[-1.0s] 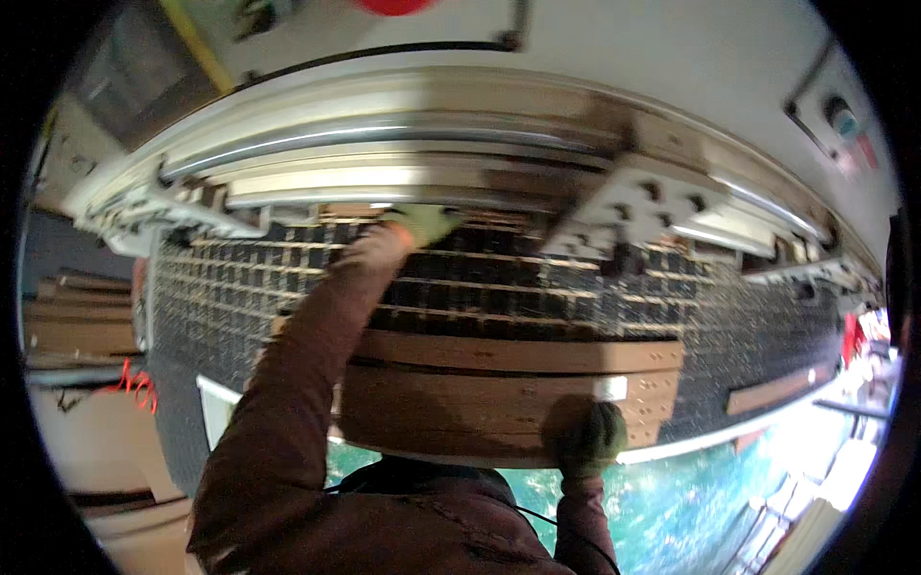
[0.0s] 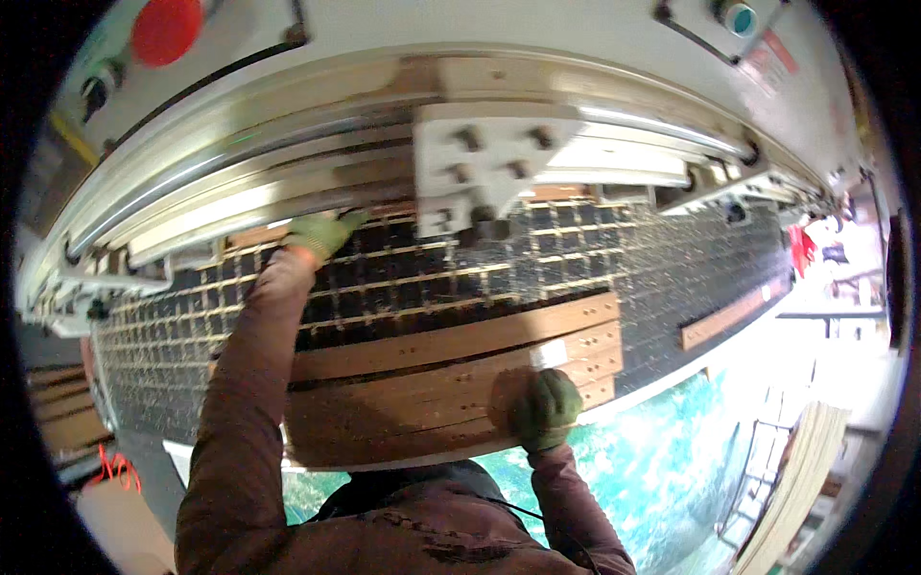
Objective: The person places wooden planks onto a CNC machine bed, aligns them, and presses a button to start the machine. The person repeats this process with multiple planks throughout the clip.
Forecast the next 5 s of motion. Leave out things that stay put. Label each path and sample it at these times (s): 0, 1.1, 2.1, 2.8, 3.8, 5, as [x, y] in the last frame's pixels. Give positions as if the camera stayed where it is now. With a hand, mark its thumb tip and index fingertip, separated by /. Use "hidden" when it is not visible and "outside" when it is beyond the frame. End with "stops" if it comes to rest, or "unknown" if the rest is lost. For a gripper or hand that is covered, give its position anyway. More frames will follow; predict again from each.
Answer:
brown wooden plank with white label: [400, 210] [402, 202] [400, 203] [333, 233] stops
left hand: [372, 215]/[359, 199] [355, 220]/[359, 189] [362, 215]/[362, 182] [368, 302]/[350, 259] [350, 367]/[316, 333] [349, 375]/[332, 348]
right hand: [520, 397]/[536, 379] [527, 395]/[539, 378] [688, 102]/[731, 32] [481, 394]/[496, 341] [513, 356]/[512, 322] [463, 357]/[474, 317]

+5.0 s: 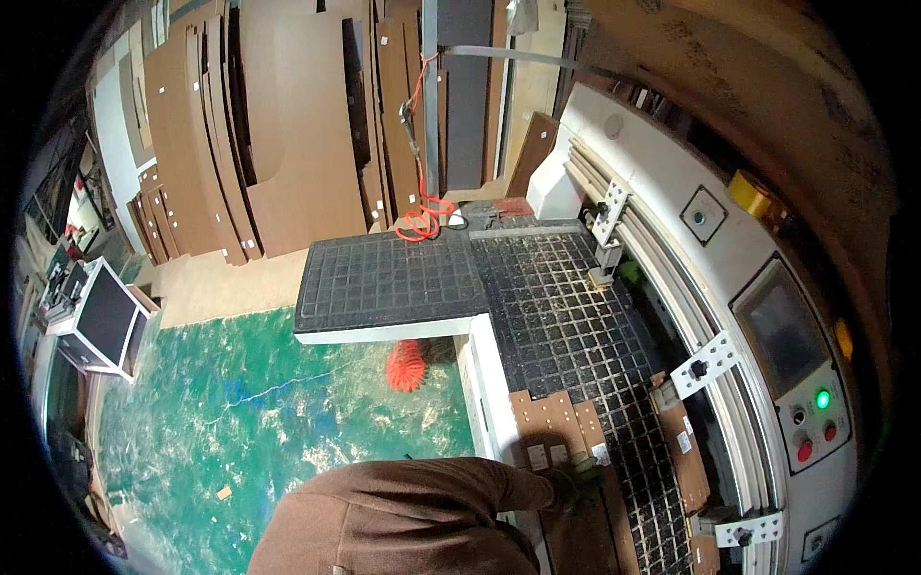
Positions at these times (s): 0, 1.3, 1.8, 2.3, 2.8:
left hand: [573, 497]/[589, 481] [594, 482]/[604, 470] stops
right hand: [619, 562]/[640, 558] outside outside outside outside

